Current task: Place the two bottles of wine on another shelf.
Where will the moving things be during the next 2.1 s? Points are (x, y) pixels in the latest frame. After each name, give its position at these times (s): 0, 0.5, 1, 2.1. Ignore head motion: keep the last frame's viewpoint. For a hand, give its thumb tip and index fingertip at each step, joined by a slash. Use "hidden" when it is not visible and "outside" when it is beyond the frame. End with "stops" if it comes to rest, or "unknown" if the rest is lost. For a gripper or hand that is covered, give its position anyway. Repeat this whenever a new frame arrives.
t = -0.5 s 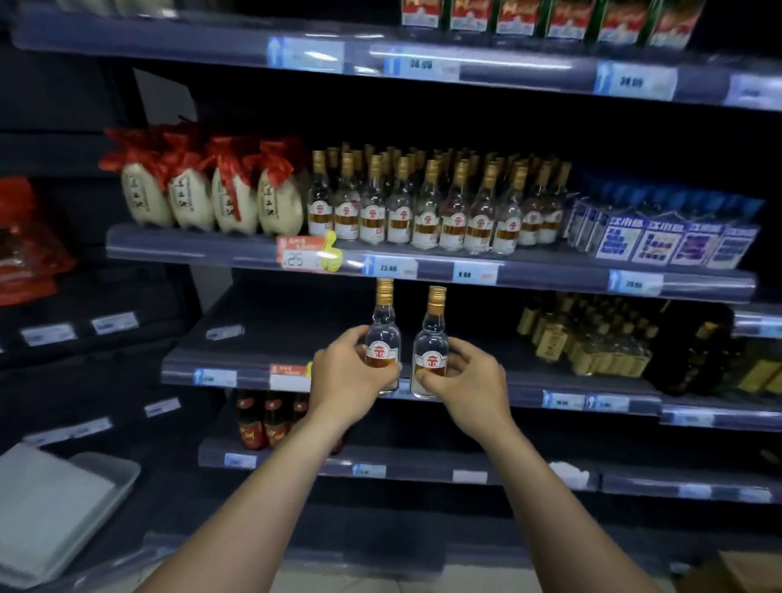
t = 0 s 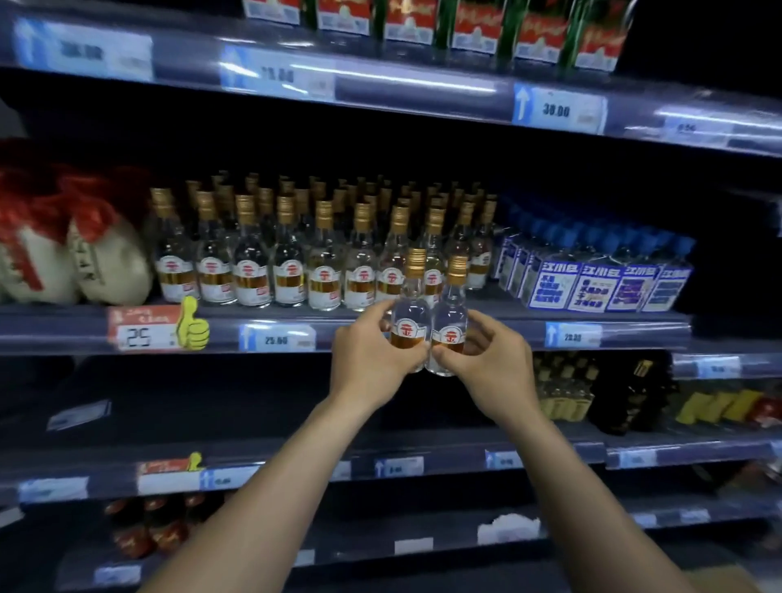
small clear liquor bottle with gold cap: (411, 315) (489, 271) (473, 266) (461, 266)
small clear liquor bottle with gold cap: (450, 320) (531, 264) (509, 267) (491, 267)
left hand: (431, 343)/(401, 300) (511, 291)/(486, 259) (490, 285)/(454, 245) (465, 304)/(449, 258)
right hand: (433, 352)/(450, 318) (502, 296)/(531, 257) (491, 294)/(507, 268) (479, 293)/(489, 268)

